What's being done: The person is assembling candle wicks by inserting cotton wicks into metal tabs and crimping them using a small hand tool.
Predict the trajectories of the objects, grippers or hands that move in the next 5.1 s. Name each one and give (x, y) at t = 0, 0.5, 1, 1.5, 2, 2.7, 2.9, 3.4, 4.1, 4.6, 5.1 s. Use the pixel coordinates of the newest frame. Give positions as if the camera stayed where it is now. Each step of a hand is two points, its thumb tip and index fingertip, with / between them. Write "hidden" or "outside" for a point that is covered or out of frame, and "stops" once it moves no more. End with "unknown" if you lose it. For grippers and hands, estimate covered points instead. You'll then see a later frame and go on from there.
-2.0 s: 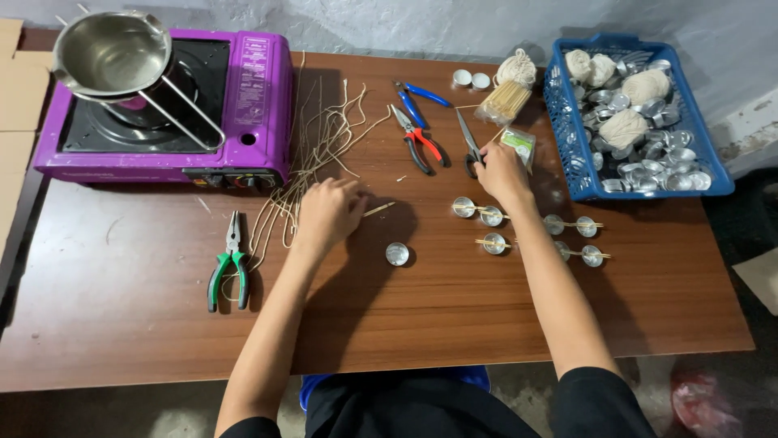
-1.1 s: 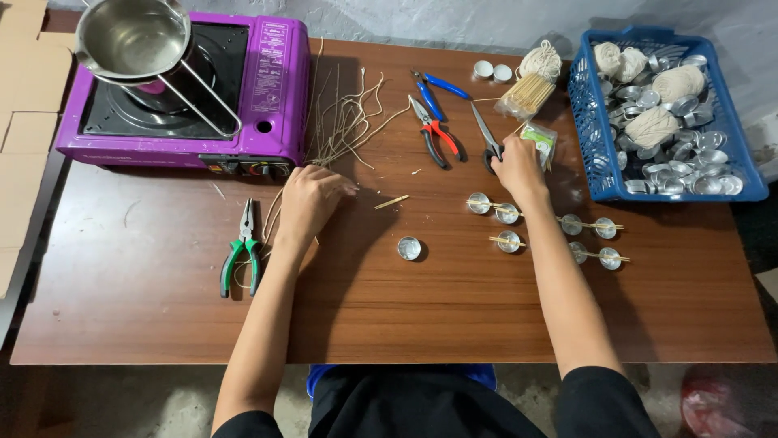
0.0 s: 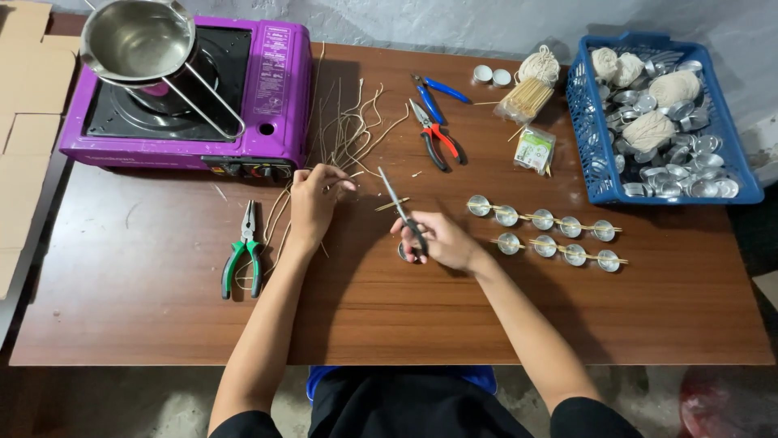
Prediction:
black-handled scissors: (402, 214) (374, 213) (374, 214) (376, 219) (376, 218) (374, 219) (378, 215) (503, 135) (491, 130) (490, 132) (495, 139)
long waxed wick strand: (353, 178) (353, 182) (354, 185) (357, 188) (356, 188) (358, 189) (357, 187) (361, 182) (332, 194) stops
left hand: (349, 183)/(341, 175) (348, 192)/(337, 185) (356, 194)/(347, 188) (358, 198)/(351, 191) (356, 197)/(350, 191) (352, 198)/(351, 192) (359, 195)/(350, 186) (350, 186)/(346, 186) (357, 166)/(357, 163) (360, 161)/(358, 158) (364, 157)/(370, 153)
right hand: (401, 238)/(396, 234) (368, 229)/(372, 233) (365, 233)/(372, 235) (364, 232)/(374, 242) (367, 233)/(375, 243) (367, 236)/(372, 245) (371, 234)/(373, 238) (495, 165)/(501, 148) (496, 155)/(500, 145) (496, 158)/(500, 153) (414, 214)/(408, 210)

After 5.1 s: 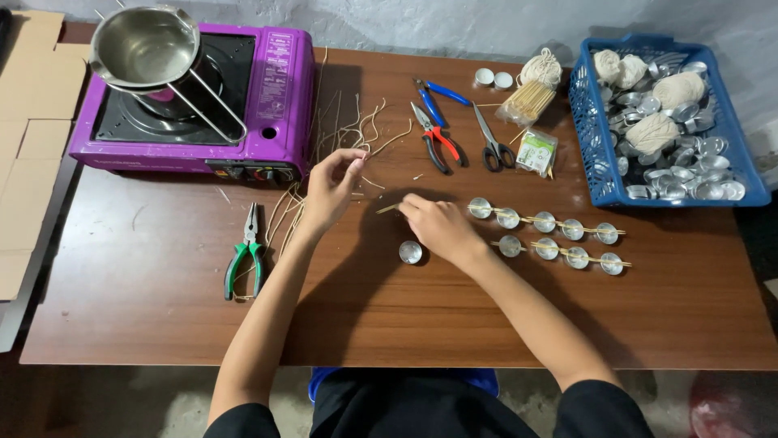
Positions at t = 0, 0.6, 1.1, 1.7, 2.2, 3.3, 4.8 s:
short wooden stick: (391, 208) (408, 206) (409, 207) (411, 210) (405, 214) stops
short wick piece: (366, 155) (389, 186) (400, 195) (402, 204) (396, 209) (398, 211) (405, 218)
left hand: (362, 162)/(368, 158) (389, 189)/(387, 182) (402, 201)/(399, 193) (401, 207)/(404, 198) (391, 208)/(395, 204) (396, 213)/(397, 203) (405, 226)/(406, 216)

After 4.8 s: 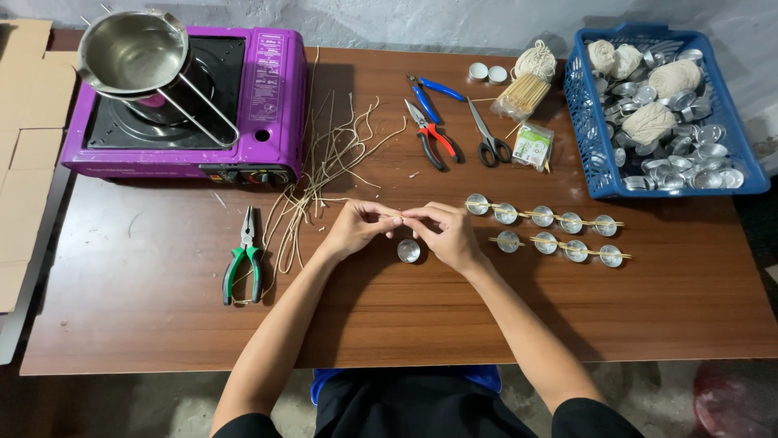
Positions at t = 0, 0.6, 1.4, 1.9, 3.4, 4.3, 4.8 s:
left hand: (402, 224)/(403, 214) (402, 219)/(402, 215) (397, 214)/(398, 209) (399, 208)/(398, 207) (398, 203)/(397, 204) (398, 204)/(397, 205) (401, 209)/(400, 204)

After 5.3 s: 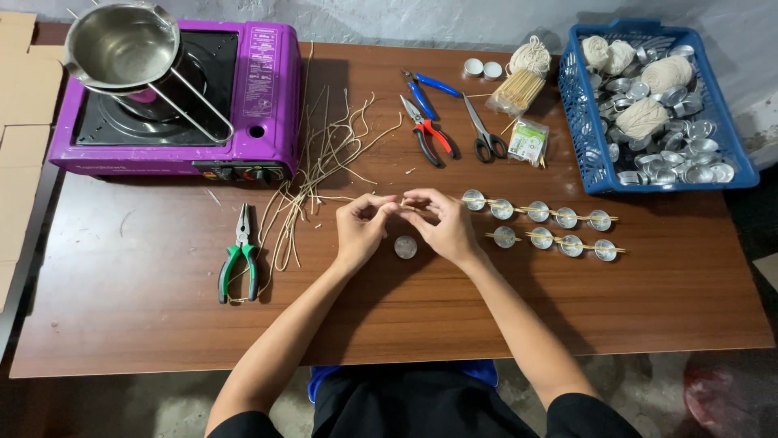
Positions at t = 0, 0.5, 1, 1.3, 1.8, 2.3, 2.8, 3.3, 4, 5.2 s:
short wooden stick: (405, 207) (414, 223) (409, 238) (409, 238) (408, 241) (409, 244) (409, 244) (408, 244) (456, 229) (472, 228)
aluminium tealight cup: (405, 246) (405, 246) (405, 246) (405, 246) (405, 246) (405, 246) (405, 246) (409, 247) (456, 230) (472, 229)
short wick piece: (401, 203) (411, 220) (408, 239) (408, 238) (408, 241) (409, 243) (409, 244) (408, 244) (455, 228) (471, 227)
left hand: (398, 202)/(395, 196) (399, 229)/(399, 222) (396, 242)/(399, 234) (397, 248)/(398, 239) (395, 251)/(396, 243) (395, 253)/(396, 246) (395, 255)/(394, 244) (388, 262)/(394, 236) stops
right hand: (402, 213)/(403, 195) (426, 225)/(425, 224) (422, 249)/(422, 243) (423, 245)/(424, 234) (422, 246)/(422, 240) (423, 247)/(422, 242) (423, 250)/(422, 238) (412, 265)/(409, 235) (459, 247)/(460, 220) (477, 246)/(479, 221)

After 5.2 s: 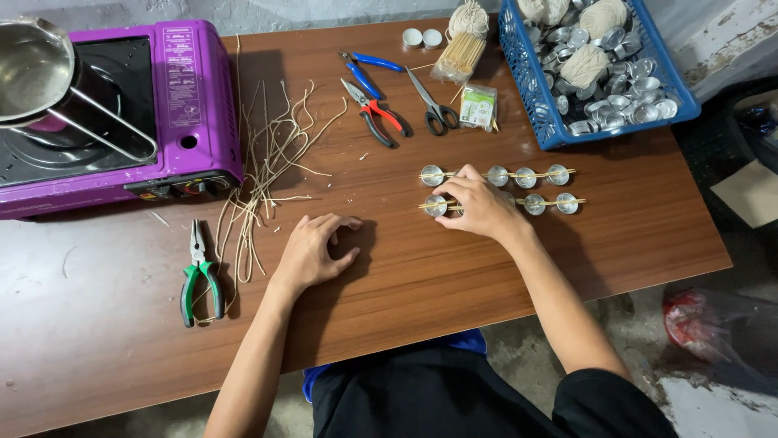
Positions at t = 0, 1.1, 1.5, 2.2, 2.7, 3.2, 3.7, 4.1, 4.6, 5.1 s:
blue-handled flush cutters: (365, 69) (365, 69) (365, 69) (365, 69) (365, 69) (365, 69) (365, 69) (365, 69) (360, 66) (378, 60)
aluminium tealight cup: hidden hidden hidden (607, 120) (548, 102) (369, 243) (363, 245) stops
left hand: (354, 254)/(356, 227) (357, 249)/(357, 226) (366, 233)/(359, 223) (373, 229)/(359, 223) (367, 224)/(355, 218) (353, 209)/(341, 207) (328, 166)/(320, 166) stops
right hand: (440, 222)/(438, 197) (444, 214)/(450, 183) (638, 113)/(642, 108) (594, 118)/(612, 110) (544, 108)/(544, 84) (370, 258)/(360, 222) (367, 255)/(363, 221) (400, 132)/(400, 118) (362, 94)/(382, 63) (379, 60)/(384, 80)

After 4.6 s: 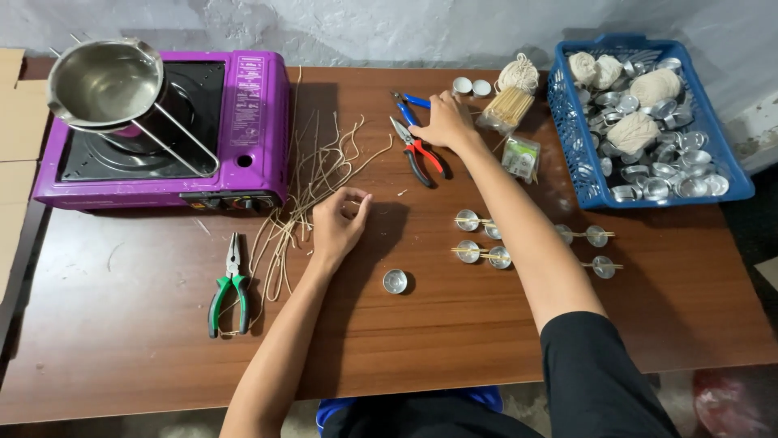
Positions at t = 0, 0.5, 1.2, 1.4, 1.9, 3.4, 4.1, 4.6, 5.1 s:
blue-handled flush cutters: (411, 105) (431, 103) (410, 219) (409, 218) (409, 215) (405, 209) (406, 222) (459, 110) (413, 100)
right hand: (410, 131)/(433, 105) (433, 104)/(434, 123) (427, 202)/(396, 232) (426, 202)/(396, 232) (421, 202)/(396, 227) (418, 203)/(397, 223) (427, 210)/(382, 230) (448, 123)/(460, 110) (408, 111)/(428, 98)

